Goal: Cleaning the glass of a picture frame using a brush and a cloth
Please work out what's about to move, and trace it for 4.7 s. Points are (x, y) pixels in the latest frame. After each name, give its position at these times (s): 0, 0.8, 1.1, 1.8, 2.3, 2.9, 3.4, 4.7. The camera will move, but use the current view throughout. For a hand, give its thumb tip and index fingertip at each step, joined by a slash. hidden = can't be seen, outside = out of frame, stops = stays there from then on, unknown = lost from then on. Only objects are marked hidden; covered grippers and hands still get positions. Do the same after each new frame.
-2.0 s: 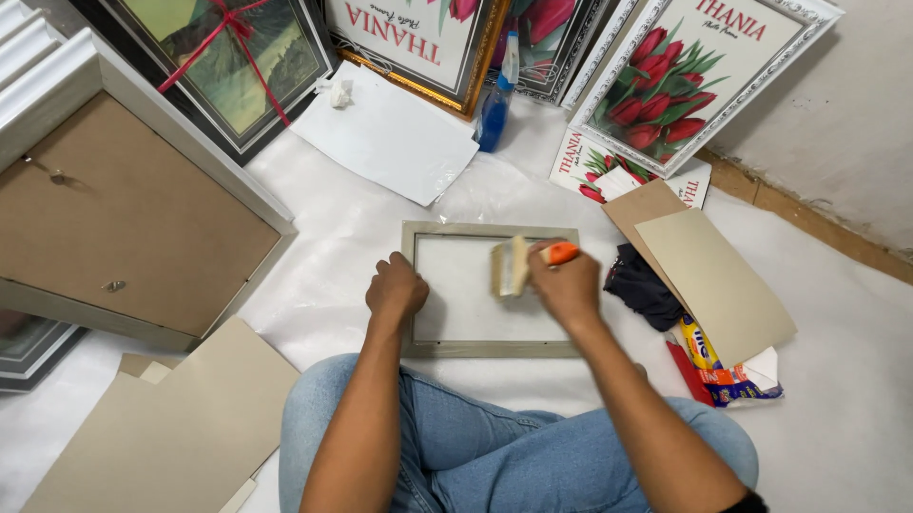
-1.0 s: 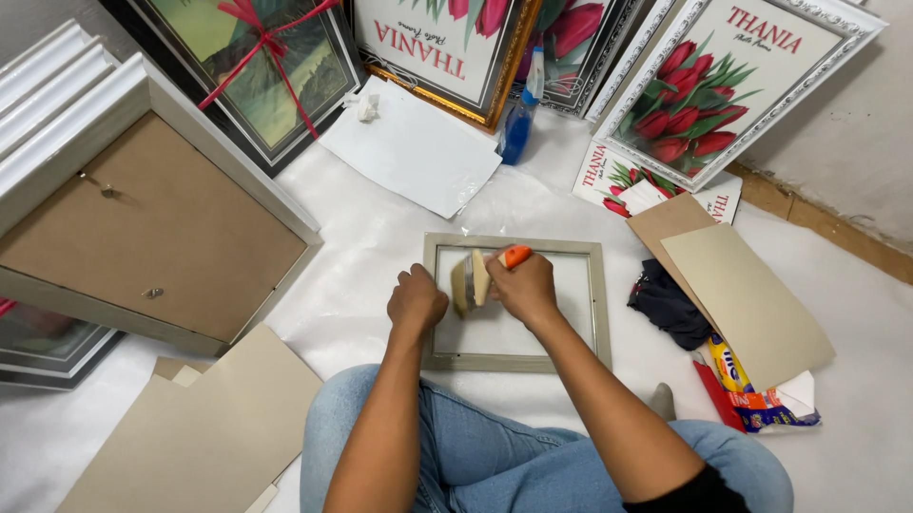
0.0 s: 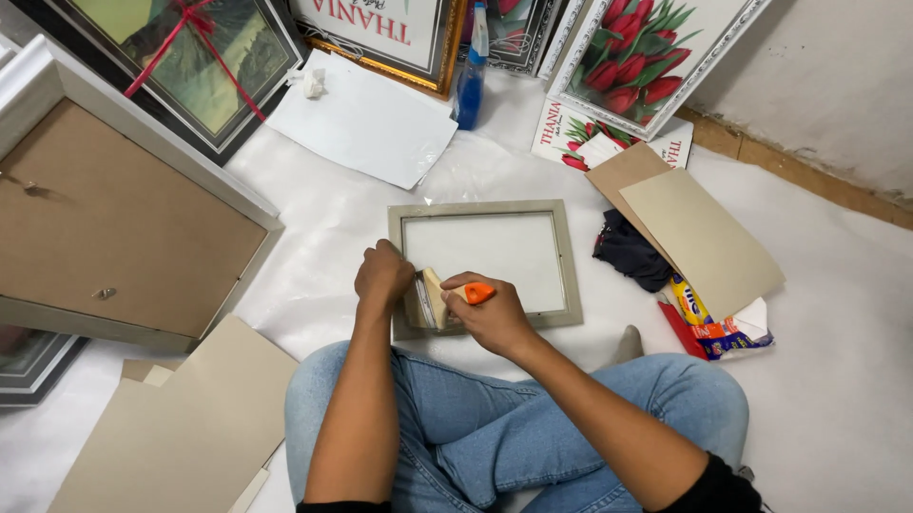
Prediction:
paintbrush with orange-tipped handle: (444, 296) (429, 284) (498, 228) (558, 225) (463, 291) (503, 235) (547, 224) (433, 284)
right hand: (448, 301)/(440, 289) (436, 299)/(434, 291) (536, 233)/(540, 240) (577, 220)/(576, 219) (459, 305)/(463, 302) (532, 241)/(530, 231) (562, 226)/(561, 222) (422, 299)/(428, 297)

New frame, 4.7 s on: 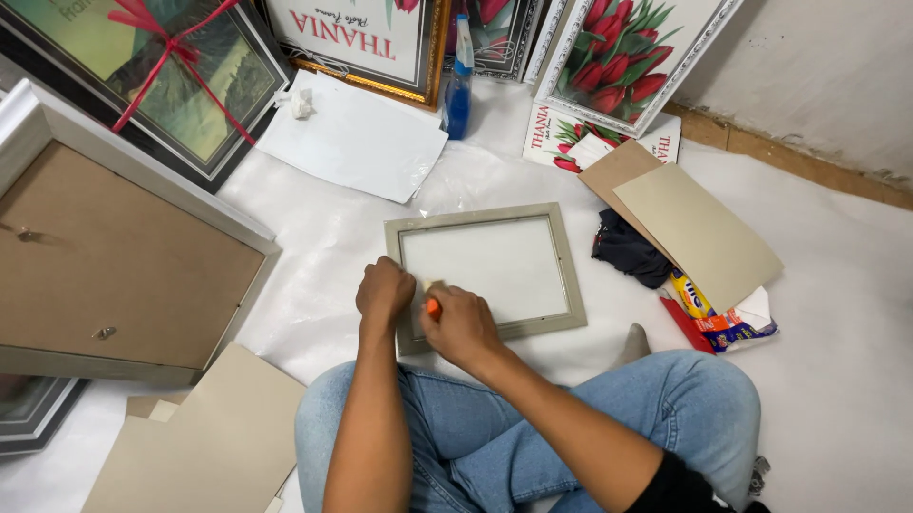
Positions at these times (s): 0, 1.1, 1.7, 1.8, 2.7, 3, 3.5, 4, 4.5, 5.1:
paintbrush with orange-tipped handle: (434, 298) (516, 240) (622, 303) (620, 308) (639, 312) stops
dark navy cloth: (628, 249) (628, 249) (628, 249) (628, 249) (673, 265) (673, 364) (645, 458) (596, 451) (615, 488) (529, 276)
small grey-beige picture frame with glass: (482, 276) (478, 280) (479, 280) (479, 280) (479, 279) (494, 292) (494, 292) (494, 292) (494, 292) (478, 277)
left hand: (408, 279)/(395, 276) (392, 259)/(389, 273) (400, 264)/(386, 270) (400, 263)/(385, 270) (413, 260)/(376, 249) (588, 381)/(539, 266) (561, 408)/(572, 373) (527, 416)/(532, 360) (577, 440)/(531, 376) (409, 270)/(376, 249)
right hand: (424, 312)/(429, 310) (522, 236)/(517, 229) (611, 297)/(614, 280) (613, 298)/(622, 287) (742, 203)/(718, 212) (704, 291)/(682, 302) (719, 385)/(694, 393) (624, 412)/(604, 391) (616, 423)/(576, 388) (523, 278)/(528, 257)

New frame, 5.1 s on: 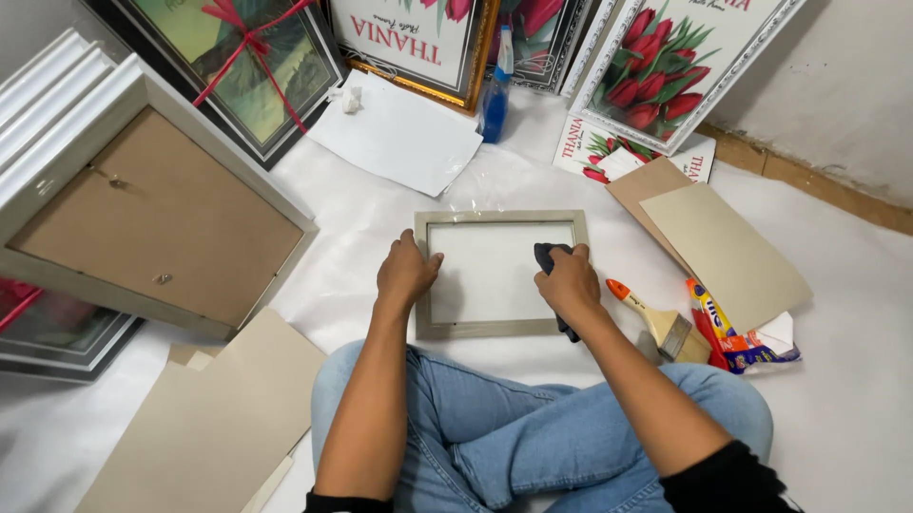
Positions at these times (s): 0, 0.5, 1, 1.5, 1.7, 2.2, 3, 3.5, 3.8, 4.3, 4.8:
dark navy cloth: (553, 274) (473, 245) (562, 262) (447, 251) (447, 305) (549, 284) (549, 276) (505, 249) (542, 245) (484, 247) (464, 274)
left hand: (438, 258)/(410, 236) (425, 268)/(416, 254) (420, 272)/(414, 262) stops
right hand: (547, 276)/(554, 258) (467, 269)/(470, 247) (560, 262)/(566, 244) (454, 274)/(441, 254) (460, 326)/(445, 316) (562, 301)/(547, 292) (542, 280)/(548, 265) (501, 247)/(510, 245) (533, 264)/(544, 244) (495, 265)/(480, 246) (457, 304)/(458, 273)

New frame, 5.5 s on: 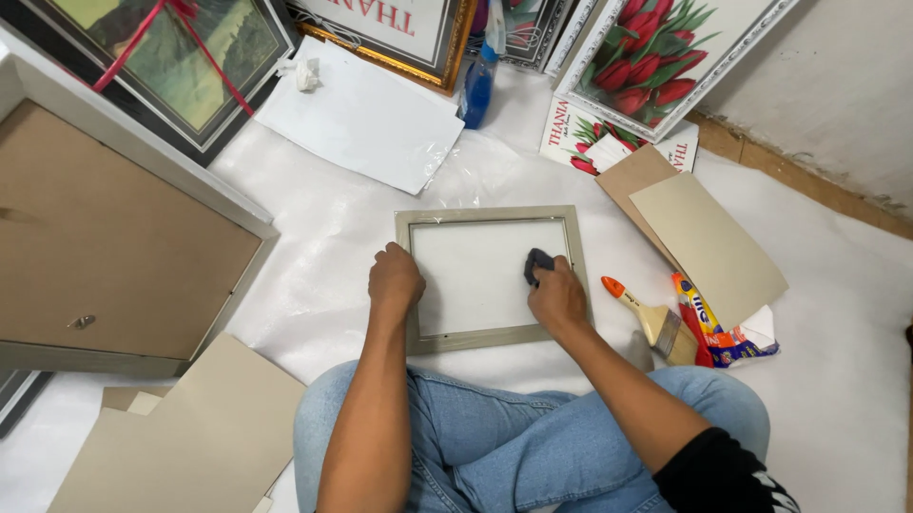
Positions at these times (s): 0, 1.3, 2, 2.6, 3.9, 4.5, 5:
dark navy cloth: (538, 266) (462, 290) (477, 282) (492, 238) (505, 227) (523, 264) (588, 236)
left hand: (410, 281)/(396, 263) (411, 277)/(397, 260) (403, 262)/(394, 248) (439, 296)/(448, 254) (452, 282)/(451, 256) (455, 286)/(451, 253) (483, 276)/(475, 238)
right hand: (540, 287)/(535, 277) (464, 316)/(445, 298) (476, 311)/(457, 290) (497, 261)/(477, 239) (520, 242)/(504, 231) (536, 287)/(520, 269) (578, 246)/(580, 220)

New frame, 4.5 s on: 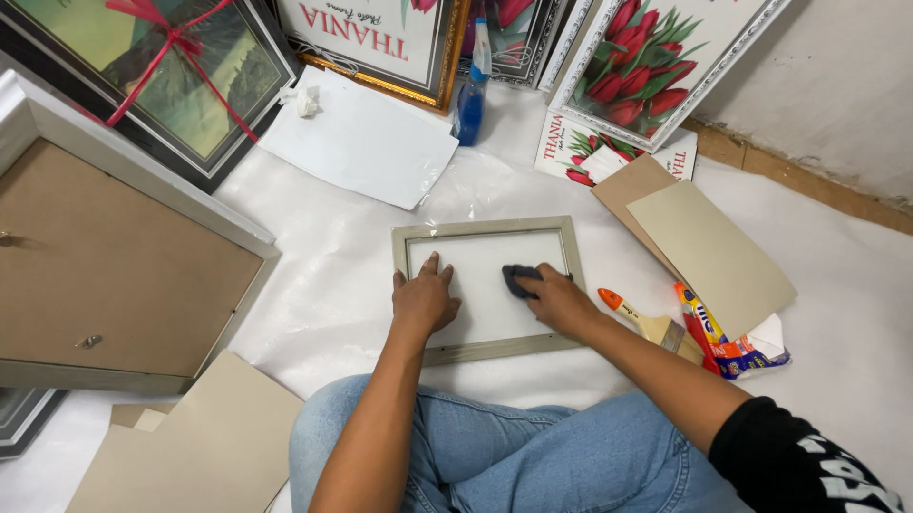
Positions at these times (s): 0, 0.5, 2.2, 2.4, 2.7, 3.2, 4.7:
dark navy cloth: (521, 279) (580, 248) (465, 298) (460, 284) (477, 285) (430, 341) (418, 304)
small grey-beige picture frame with glass: (489, 289) (496, 286) (520, 273) (510, 275) (496, 287) (489, 299) (486, 293)
left hand: (453, 303)/(448, 271) (477, 292)/(468, 255) (464, 262)/(477, 247) (506, 271)/(497, 256) (539, 260)/(529, 249) (467, 344)/(471, 323) (464, 275)/(457, 269)
right hand: (534, 302)/(518, 284) (569, 259)/(572, 233) (520, 246)/(519, 233) (521, 245)/(522, 233) (526, 247)/(527, 236) (532, 286)/(529, 272) (536, 282)/(533, 282)

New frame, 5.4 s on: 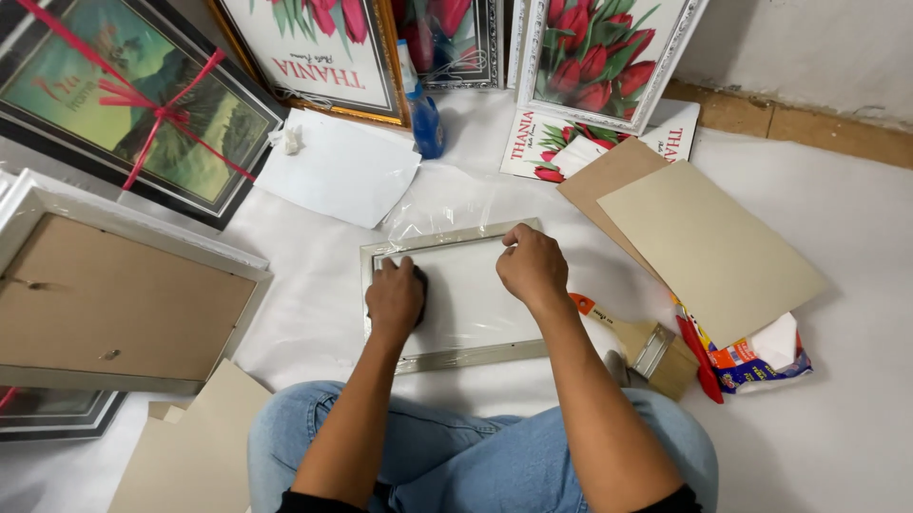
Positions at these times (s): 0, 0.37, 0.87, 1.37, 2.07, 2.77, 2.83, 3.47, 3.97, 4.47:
dark navy cloth: (417, 289) (419, 314) (426, 326) (375, 341) (426, 312) (455, 287) (447, 286) (407, 283) (474, 321) (456, 293)
small grey-beige picture frame with glass: (458, 295) (455, 295) (454, 295) (458, 294) (450, 299) (443, 291) (442, 290) (446, 290) (474, 285) (467, 287)
left hand: (414, 282)/(410, 273) (457, 302)/(443, 292) (475, 329)/(477, 320) (420, 334)/(422, 327) (427, 322)/(430, 309) (501, 272)/(500, 268) (492, 274)/(492, 264) (411, 292)/(404, 285) (476, 328)/(470, 322) (501, 275)/(497, 262)
right hand: (515, 255)/(507, 248) (510, 249)/(499, 243) (516, 247)/(501, 238) (509, 248)/(495, 239) (504, 253)/(491, 242) (495, 238)/(483, 228) (500, 236)/(489, 226) (502, 229)/(490, 222) (502, 225)/(494, 221) (509, 221)/(501, 217)

